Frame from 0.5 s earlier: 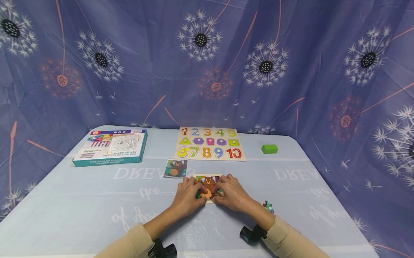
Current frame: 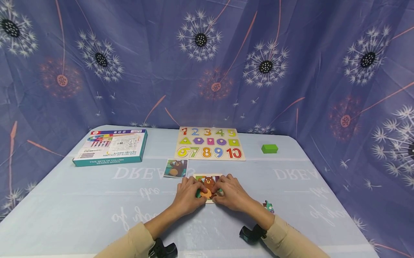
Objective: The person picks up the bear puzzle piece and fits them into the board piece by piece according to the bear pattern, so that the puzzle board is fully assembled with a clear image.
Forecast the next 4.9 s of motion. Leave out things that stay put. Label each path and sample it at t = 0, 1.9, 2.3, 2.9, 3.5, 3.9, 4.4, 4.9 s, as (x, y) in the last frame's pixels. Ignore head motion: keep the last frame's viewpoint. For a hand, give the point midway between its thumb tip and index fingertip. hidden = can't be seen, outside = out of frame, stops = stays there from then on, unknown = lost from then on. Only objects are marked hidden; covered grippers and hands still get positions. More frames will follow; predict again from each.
green and brown jigsaw piece: (268, 207) (268, 207) (268, 207) (268, 207) (266, 206) (253, 198) (234, 194) (223, 194)
right hand: (213, 200) (261, 203) (268, 209) (272, 211) (269, 210) (257, 203) (237, 198) (226, 198)

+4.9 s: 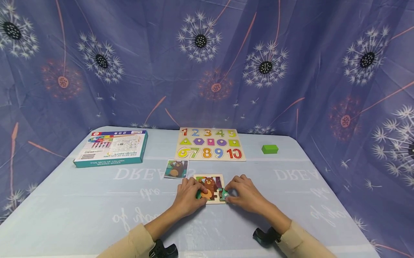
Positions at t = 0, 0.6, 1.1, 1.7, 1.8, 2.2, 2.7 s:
left hand: (206, 199) (206, 199) (206, 199) (207, 199) (209, 198) (215, 199) unknown

